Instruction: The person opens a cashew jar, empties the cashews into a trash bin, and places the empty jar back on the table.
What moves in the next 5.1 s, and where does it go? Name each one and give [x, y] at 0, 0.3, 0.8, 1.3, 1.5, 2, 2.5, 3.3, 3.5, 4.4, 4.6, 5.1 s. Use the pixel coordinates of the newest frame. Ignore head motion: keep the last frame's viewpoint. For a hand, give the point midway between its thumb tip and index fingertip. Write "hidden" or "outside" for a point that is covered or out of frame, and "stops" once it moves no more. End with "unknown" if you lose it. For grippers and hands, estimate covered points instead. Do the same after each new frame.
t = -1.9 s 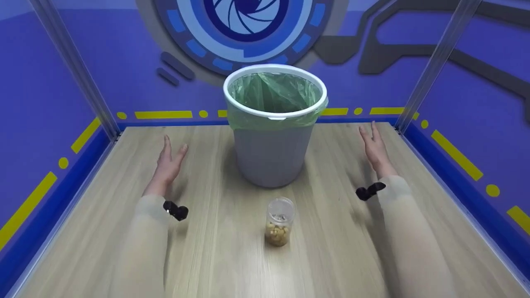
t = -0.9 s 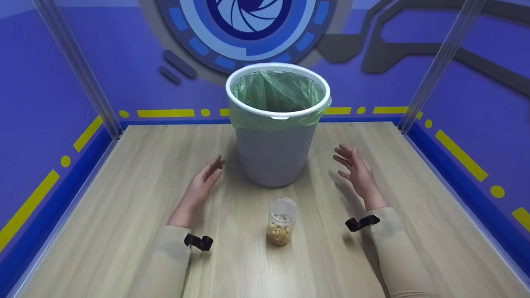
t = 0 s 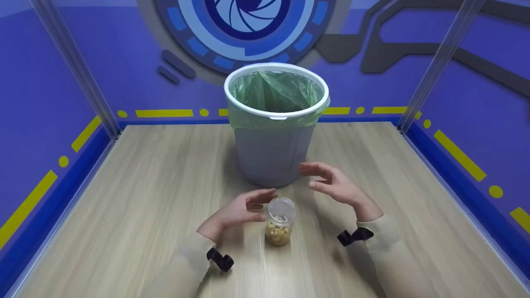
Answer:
clear plastic cashew jar: [279, 227] [279, 227] [279, 227] [279, 226] [276, 225] [266, 206] [265, 208] [264, 221] stops
clear plastic jar lid: [282, 209] [282, 209] [282, 209] [282, 208] [281, 205] [281, 193] [283, 195] [279, 204] [278, 199] stops
left hand: [275, 206] [279, 214] [283, 223] [284, 221] [283, 217] [281, 206] [280, 209] [279, 222] [280, 215] [277, 222] [280, 214] [278, 219]
right hand: [307, 178] [295, 197] [288, 212] [287, 214] [286, 211] [284, 198] [281, 201] [279, 209] [279, 202] [278, 207] [278, 200] [276, 204]

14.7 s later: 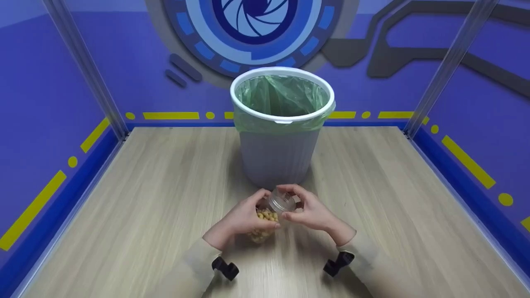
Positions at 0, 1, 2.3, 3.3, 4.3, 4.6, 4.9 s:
clear plastic jar lid: [282, 201] [282, 201] [284, 204] [302, 191] [331, 177] [340, 175] [346, 179]
right hand: [282, 204] [282, 204] [288, 206] [301, 195] [332, 179] [340, 178] [346, 180]

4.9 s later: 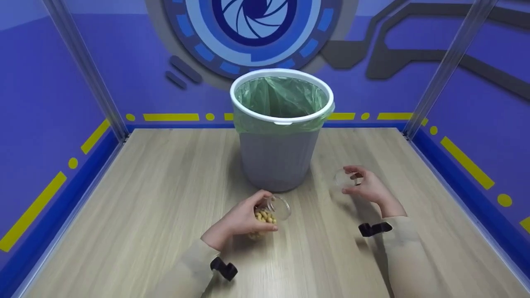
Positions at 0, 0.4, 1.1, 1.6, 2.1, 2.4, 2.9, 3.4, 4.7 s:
clear plastic cashew jar: [268, 216] [268, 216] [268, 216] [268, 216] [268, 217] [267, 217] [261, 212] [249, 189] [240, 120]
clear plastic jar lid: [345, 180] [347, 185] [348, 189] stops
left hand: [279, 216] [279, 215] [279, 216] [278, 216] [278, 216] [278, 216] [273, 210] [260, 188] [253, 119]
right hand: [345, 181] [348, 186] [347, 191] [348, 192] [347, 190] [347, 187] [352, 169] [351, 135] [330, 98]

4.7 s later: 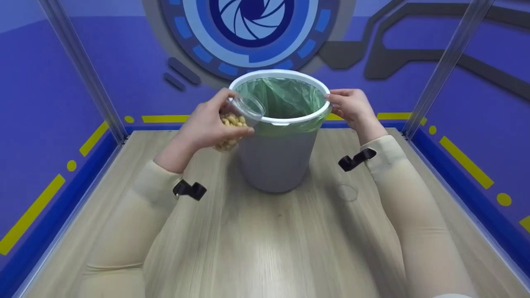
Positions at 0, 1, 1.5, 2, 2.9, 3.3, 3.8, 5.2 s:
clear plastic cashew jar: [237, 121] [240, 85] [242, 85] [244, 81] [244, 79] [244, 79] [242, 81] [226, 116]
left hand: [250, 120] [256, 90] [255, 90] [254, 85] [259, 89] [258, 88] [253, 86] [231, 109]

